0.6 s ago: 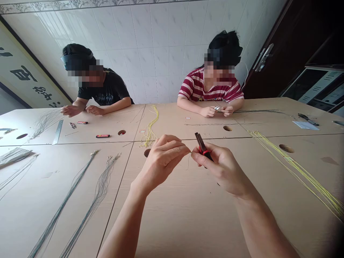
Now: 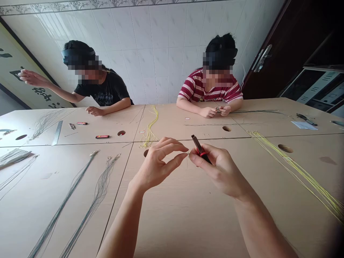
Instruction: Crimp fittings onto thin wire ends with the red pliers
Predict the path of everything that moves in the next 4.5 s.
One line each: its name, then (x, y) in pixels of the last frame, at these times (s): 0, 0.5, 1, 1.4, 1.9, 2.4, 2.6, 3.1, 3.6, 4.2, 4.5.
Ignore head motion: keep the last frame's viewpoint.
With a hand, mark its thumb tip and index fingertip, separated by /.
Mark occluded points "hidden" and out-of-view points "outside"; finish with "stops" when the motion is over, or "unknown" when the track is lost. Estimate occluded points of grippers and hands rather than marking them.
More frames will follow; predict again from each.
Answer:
thin wire with fitting: (188, 154) (185, 149) (188, 146) (192, 143) (188, 140) (191, 154) (189, 155) (190, 152) stops
left hand: (186, 156)/(190, 154) (182, 149)/(184, 152) (185, 149)/(191, 149) (185, 154)/(198, 149) (176, 152)/(189, 141) (191, 156)/(192, 157) (190, 154)/(188, 161) (189, 151)/(186, 159) (190, 153)/(185, 159) (185, 149)/(187, 160) (190, 155)/(192, 156)
right hand: (189, 154)/(192, 160) (190, 152)/(191, 158) (190, 152)/(188, 153) (193, 147)/(195, 150) (192, 151)/(194, 155) (192, 157)/(196, 162) (191, 158)/(194, 163) (192, 154)/(193, 160) stops

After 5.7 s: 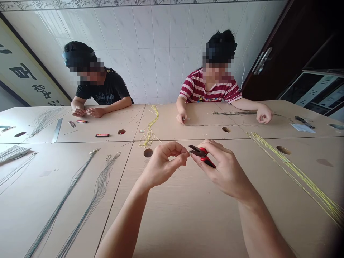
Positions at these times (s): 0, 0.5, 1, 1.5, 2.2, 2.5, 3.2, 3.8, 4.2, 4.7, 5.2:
red and black pliers: (203, 156) (202, 156) (202, 154) (202, 156) (202, 156) (203, 155) (202, 154) (203, 154) (204, 154) (208, 151) (204, 154)
thin wire with fitting: (189, 153) (188, 153) (188, 151) (188, 152) (188, 152) (189, 152) (188, 151) (189, 151) (188, 150) (186, 152) (174, 146)
left hand: (187, 155)/(187, 159) (189, 154)/(187, 156) (188, 152)/(186, 156) (189, 153)/(186, 156) (188, 153)/(185, 156) (188, 153)/(185, 157) (187, 152)/(185, 155) (189, 151)/(187, 156) (187, 149)/(185, 157) (174, 168)/(171, 196) (85, 124)/(81, 114)
right hand: (197, 157)/(197, 159) (194, 156)/(196, 160) (192, 154)/(195, 158) (194, 155)/(194, 157) (194, 156)/(194, 158) (191, 155)/(197, 160) (192, 155)/(196, 159) (194, 154)/(195, 156) (195, 154)/(195, 156) (199, 150)/(203, 155) (196, 154)/(199, 156)

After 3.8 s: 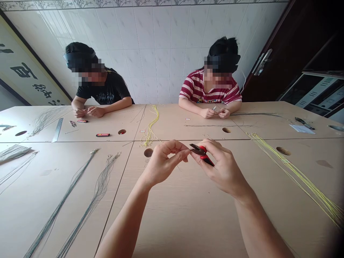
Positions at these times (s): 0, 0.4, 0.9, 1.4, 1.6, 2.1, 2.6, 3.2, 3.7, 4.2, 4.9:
red and black pliers: (203, 154) (204, 154) (209, 151) (205, 154) (199, 159) (213, 163) (246, 141) (229, 143) (225, 143) (207, 143) (197, 160)
thin wire with fitting: (190, 150) (189, 150) (187, 152) (175, 145) (170, 151) (173, 154) (215, 147) (215, 173) (210, 172) (185, 196) (182, 152)
left hand: (190, 151)/(188, 155) (188, 148)/(186, 157) (175, 168)/(172, 195) (88, 123)/(85, 114) (89, 119)/(102, 109) (152, 119)/(163, 120) (208, 154)/(210, 182) (231, 206)/(245, 256) (233, 219)/outside (147, 147)/(194, 144) (181, 136)/(195, 140)
right hand: (194, 154)/(195, 155) (196, 154)/(196, 155) (200, 150)/(203, 155) (197, 153)/(199, 156) (193, 160)/(194, 162) (202, 163)/(203, 166) (227, 136)/(227, 141) (213, 139)/(215, 145) (209, 140)/(211, 145) (198, 145)/(200, 149) (189, 156)/(188, 159)

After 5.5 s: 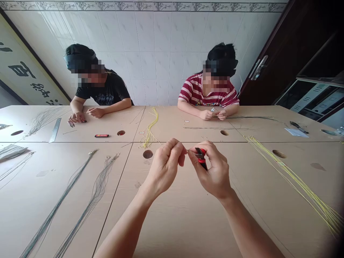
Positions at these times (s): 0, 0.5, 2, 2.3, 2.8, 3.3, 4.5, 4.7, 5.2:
thin wire with fitting: (187, 150) (185, 151) (178, 148) (178, 150) stops
left hand: (179, 144)/(182, 158) (180, 152)/(180, 158) (173, 150)/(172, 153) (175, 153)/(174, 154) stops
right hand: (191, 154)/(193, 157) (190, 154)/(191, 159) (194, 159)/(190, 160) (196, 160)/(191, 160) stops

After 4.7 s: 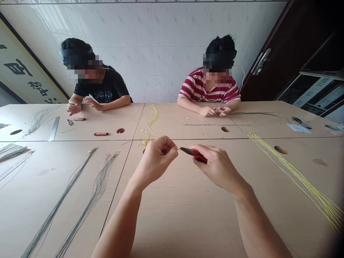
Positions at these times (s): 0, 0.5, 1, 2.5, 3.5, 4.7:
red and black pliers: (196, 155) (196, 155) (195, 156) (195, 156) (196, 155) (194, 164)
thin wire with fitting: (179, 148) (178, 149) (179, 150) (179, 150) (177, 149) (178, 165)
left hand: (174, 151)/(174, 154) (173, 152)/(173, 154) (174, 152)/(174, 155) (174, 152)/(174, 156) (171, 151)/(171, 159) (174, 146)/(164, 153)
right hand: (198, 158)/(191, 157) (197, 157)/(191, 157) (197, 159)/(191, 159) (198, 159)/(193, 160) (198, 157)/(191, 157) (202, 155)/(199, 163)

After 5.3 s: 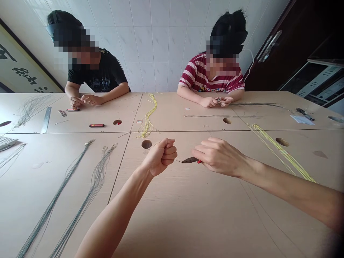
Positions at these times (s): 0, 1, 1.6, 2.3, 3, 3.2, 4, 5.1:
red and black pliers: (196, 160) (204, 157) (204, 164) (203, 169) (205, 147) (201, 148) (202, 155) (202, 158)
thin wire with fitting: (179, 161) (186, 160) (187, 168) (187, 172) (183, 143) (181, 144) (187, 146) (186, 151)
left hand: (175, 141)/(163, 148) (179, 161)/(176, 171) (178, 168)/(168, 170) (178, 172)/(168, 176) (175, 143)/(175, 157) (174, 144)/(174, 157) (180, 148)/(179, 147) (185, 154)/(186, 154)
right hand: (202, 151)/(203, 160) (215, 147)/(213, 156) (213, 152)/(212, 163) (212, 156)/(211, 166) (190, 143)/(190, 148) (188, 146)/(187, 153) (192, 151)/(192, 154) (190, 154)/(191, 158)

